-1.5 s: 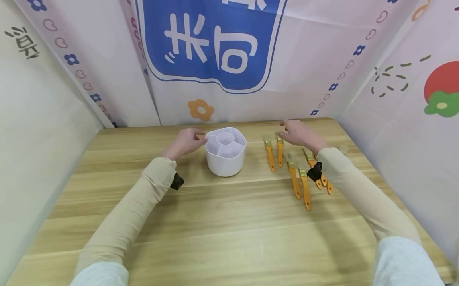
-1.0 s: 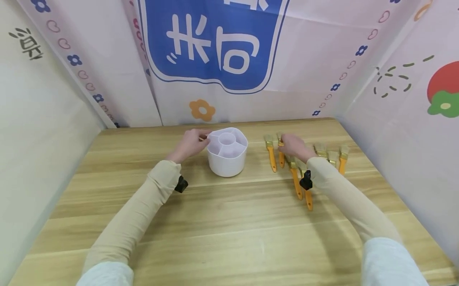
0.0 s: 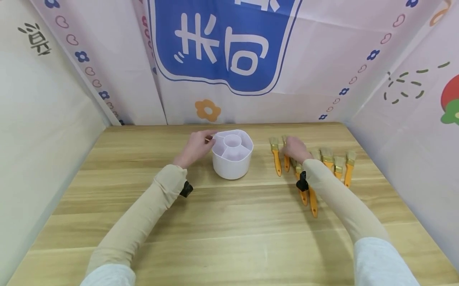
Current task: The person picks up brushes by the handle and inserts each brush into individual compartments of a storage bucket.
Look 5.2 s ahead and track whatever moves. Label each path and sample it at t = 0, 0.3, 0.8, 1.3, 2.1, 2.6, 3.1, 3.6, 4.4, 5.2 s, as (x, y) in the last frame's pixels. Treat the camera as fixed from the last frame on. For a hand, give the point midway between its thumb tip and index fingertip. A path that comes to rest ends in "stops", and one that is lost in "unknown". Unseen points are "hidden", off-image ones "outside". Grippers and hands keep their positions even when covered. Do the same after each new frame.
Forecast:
orange-handled paintbrush: (287, 156) (286, 156) (285, 156) (286, 156) (285, 150) (282, 147) (280, 146) (277, 138) (271, 123) (251, 129)
left hand: (210, 136) (215, 145) (210, 141) (209, 144) (208, 143) (219, 145) (215, 145) (223, 152) stops
right hand: (278, 150) (277, 151) (278, 150) (279, 149) (277, 146) (275, 147) (273, 142) (271, 133) (265, 119) (246, 125)

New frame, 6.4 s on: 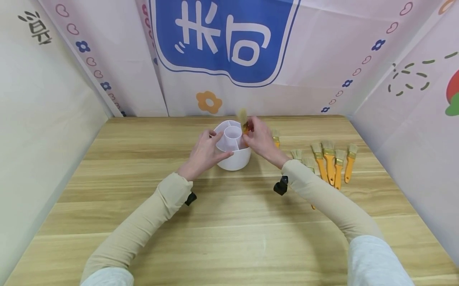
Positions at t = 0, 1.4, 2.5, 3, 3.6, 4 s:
orange-handled paintbrush: (277, 141) (277, 141) (277, 149) (278, 146) (277, 140) (274, 129)
right hand: (239, 129) (274, 140) (271, 141) (272, 140) (271, 133) (269, 123)

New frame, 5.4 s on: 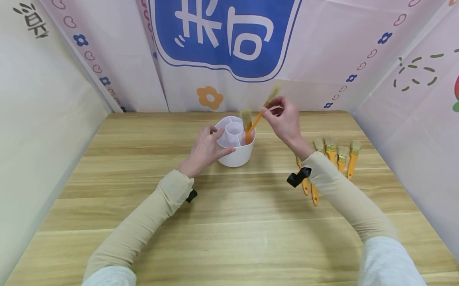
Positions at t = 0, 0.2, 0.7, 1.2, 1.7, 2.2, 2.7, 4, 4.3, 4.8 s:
orange-handled paintbrush: (262, 112) (258, 115) (250, 126) (247, 129) (247, 129) (245, 129) (245, 128) (253, 135) stops
right hand: (259, 107) (254, 111) (244, 124) (242, 130) (242, 131) (239, 132) (240, 133) (287, 137) (295, 148) (294, 153)

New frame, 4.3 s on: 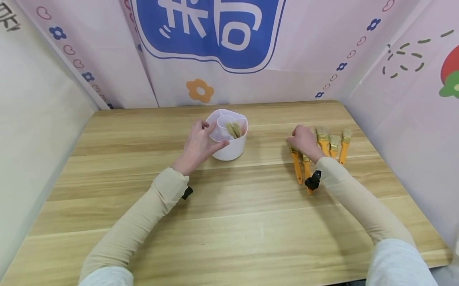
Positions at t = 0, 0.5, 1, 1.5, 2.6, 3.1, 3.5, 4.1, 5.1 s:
orange-handled paintbrush: (296, 161) (296, 161) (296, 161) (295, 161) (279, 124) (260, 108) (253, 103) (238, 118) (235, 120)
left hand: (217, 134) (216, 136) (208, 129) (210, 129) (211, 132) stops
right hand: (287, 139) (286, 145) (286, 147) (285, 146) (277, 106) (260, 91) (251, 87) (230, 100) (227, 110)

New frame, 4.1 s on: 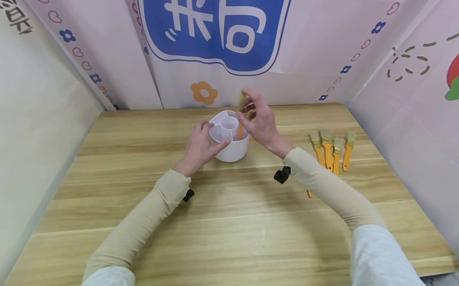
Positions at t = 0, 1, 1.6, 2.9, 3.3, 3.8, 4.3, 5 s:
orange-handled paintbrush: (310, 192) (310, 192) (310, 192) (310, 192) (310, 192) (310, 172) (306, 171) (298, 154)
right hand: (234, 102) (231, 111) (229, 113) (265, 119) (290, 136) (299, 145) (299, 153) (293, 133)

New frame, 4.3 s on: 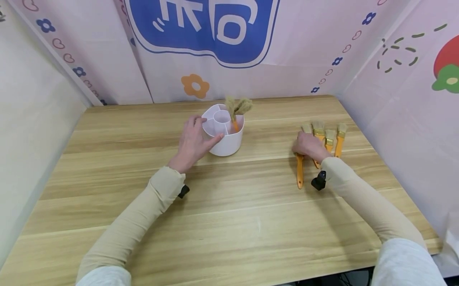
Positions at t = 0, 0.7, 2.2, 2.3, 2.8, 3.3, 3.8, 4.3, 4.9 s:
orange-handled paintbrush: (300, 164) (292, 147) (271, 118) (269, 116) (260, 109) (254, 102) (249, 101) (239, 112) (235, 119)
right hand: (292, 147) (286, 126) (268, 100) (266, 98) (257, 91) (251, 84) (247, 84) (235, 96) (229, 107)

